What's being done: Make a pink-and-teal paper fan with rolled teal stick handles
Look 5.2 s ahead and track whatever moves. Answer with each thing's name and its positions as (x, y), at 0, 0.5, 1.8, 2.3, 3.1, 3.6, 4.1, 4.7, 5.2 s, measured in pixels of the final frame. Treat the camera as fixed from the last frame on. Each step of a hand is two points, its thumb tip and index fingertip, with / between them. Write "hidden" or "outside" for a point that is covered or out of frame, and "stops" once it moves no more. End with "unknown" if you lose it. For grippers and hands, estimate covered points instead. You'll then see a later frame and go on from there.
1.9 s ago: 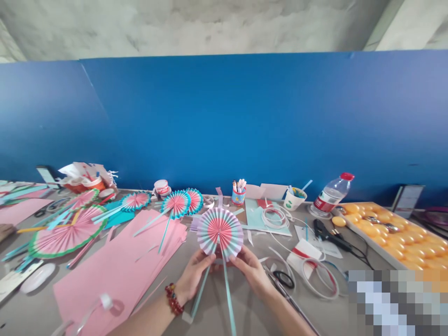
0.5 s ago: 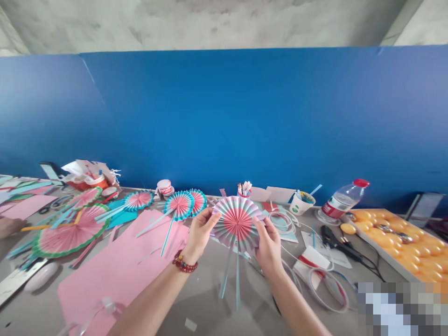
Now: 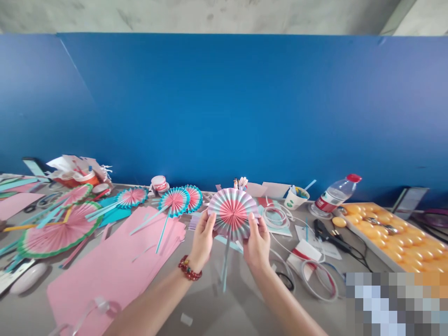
pleated paper fan with lilac rim: (232, 214) (231, 216) (224, 214) (218, 202) (222, 202) (217, 202) (210, 202) (214, 200) (208, 193)
left hand: (215, 214)/(217, 211) (215, 217)/(220, 215) (220, 219)/(221, 218) (212, 212)/(210, 209) (223, 231)/(228, 236) (221, 229)/(223, 229) (219, 231)/(223, 234) (215, 229)/(213, 237) (212, 218)/(210, 225)
right hand: (250, 214)/(251, 216) (248, 218)/(249, 218) (242, 222)/(236, 221) (223, 231)/(217, 234) (226, 235)/(222, 240) (224, 236)/(217, 246) (222, 236)/(223, 253) (218, 243)/(216, 260) (214, 252)/(212, 265)

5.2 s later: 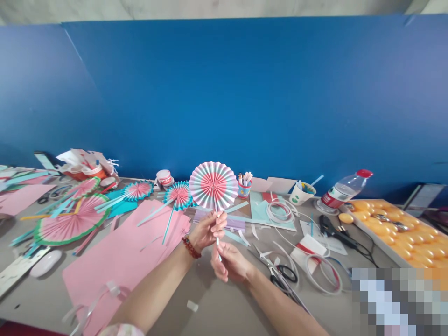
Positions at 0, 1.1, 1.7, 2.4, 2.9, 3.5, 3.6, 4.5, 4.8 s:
pleated paper fan with lilac rim: (214, 187) (233, 215) (230, 215) (241, 216) (201, 187) (179, 195) (178, 195) (178, 191) (184, 178)
pink paper fan with teal rim: (179, 195) (179, 195) (179, 195) (179, 195) (179, 195) hidden hidden hidden (180, 181)
left hand: (217, 210)/(215, 218) (227, 245)/(230, 251) (228, 244)/(228, 254) (236, 245)/(236, 246) (185, 209)/(186, 209) (166, 210)/(165, 208) (169, 212)/(164, 207) (163, 208)/(165, 205) (167, 195)/(169, 191)
right hand: (219, 243)/(217, 256) (233, 249)/(231, 247) (233, 245)/(230, 242) (236, 240)/(235, 244) (225, 250)/(222, 241) (224, 252)/(220, 247) stops

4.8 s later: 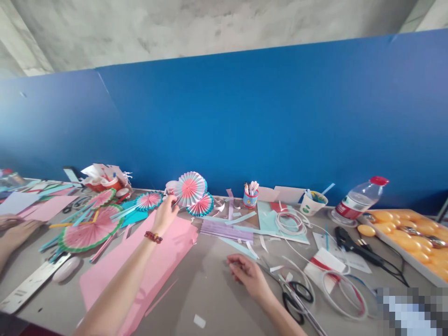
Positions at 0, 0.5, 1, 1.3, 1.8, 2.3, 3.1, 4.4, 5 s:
pleated paper fan with lilac rim: (191, 189) (201, 196) (194, 193) (197, 199) stops
pink paper fan with teal rim: (187, 191) (200, 204) (192, 199) (196, 206) (197, 207) hidden hidden hidden hidden
left hand: (176, 205)/(177, 201) (188, 208)/(188, 205) (185, 209)/(183, 206) (191, 213)/(183, 207) (191, 215)/(192, 216) (214, 241)/(219, 230) (205, 240)/(208, 235) (118, 312)/(120, 279) (133, 294)/(130, 273)
right hand: (230, 264)/(227, 261) (230, 262)/(228, 261) (231, 263)/(227, 261) (231, 263)/(227, 262) (229, 264)/(226, 264) (252, 276)/(244, 271) (277, 280)/(272, 268) stops

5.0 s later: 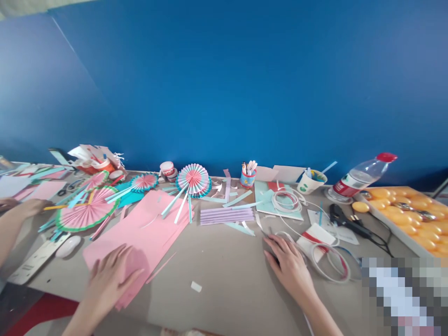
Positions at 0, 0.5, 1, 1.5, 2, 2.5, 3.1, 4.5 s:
pink paper sheet: (137, 241) (137, 241) (131, 242) (132, 243) (149, 241) (179, 238) (157, 196) (243, 278)
left hand: (135, 265)/(132, 248) (173, 232)/(173, 228) (171, 229)/(173, 229) (173, 227)/(172, 231) (157, 247)/(150, 251) (120, 191)/(122, 189) (109, 184)/(109, 183) (231, 313)/(231, 316)
right hand: (268, 251)/(265, 240) (268, 251)/(265, 240) (268, 251)/(264, 240) (269, 251)/(264, 240) (268, 251)/(264, 240) (269, 251)/(267, 240) (251, 225)/(248, 227) (275, 257)/(265, 246)

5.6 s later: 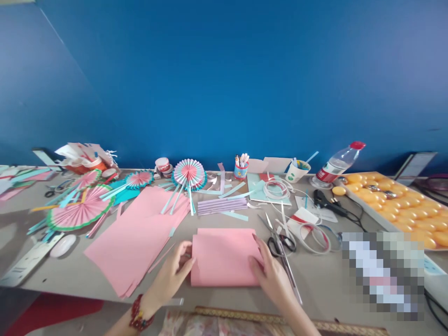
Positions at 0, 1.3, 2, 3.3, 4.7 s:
pink paper sheet: (224, 258) (219, 249) stops
left hand: (193, 256)/(195, 248) (193, 250)/(196, 247) (189, 257)/(195, 250) (211, 282)/(213, 249) (209, 280)/(213, 249)
right hand: (254, 257)/(254, 238) (247, 250)/(238, 238) (247, 249)/(239, 239) (246, 247)/(240, 239) (248, 242)/(242, 234)

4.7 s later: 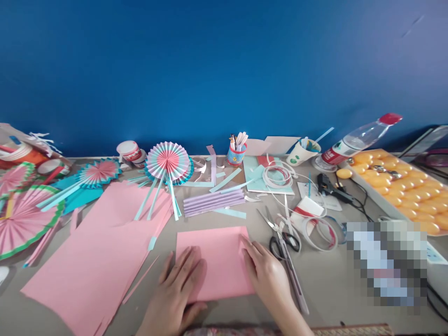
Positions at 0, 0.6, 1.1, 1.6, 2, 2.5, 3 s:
left hand: (203, 299)/(206, 262) (203, 299)/(206, 262) (203, 298)/(206, 262) (207, 315)/(206, 262) (209, 322)/(206, 262) (210, 326)/(204, 263) outside/(219, 291)
right hand: (248, 250)/(239, 237) (248, 249)/(240, 237) (247, 249)/(240, 237) (247, 250)/(241, 238) (223, 271)/(216, 260) (233, 310)/(214, 272) (223, 313)/(215, 271)

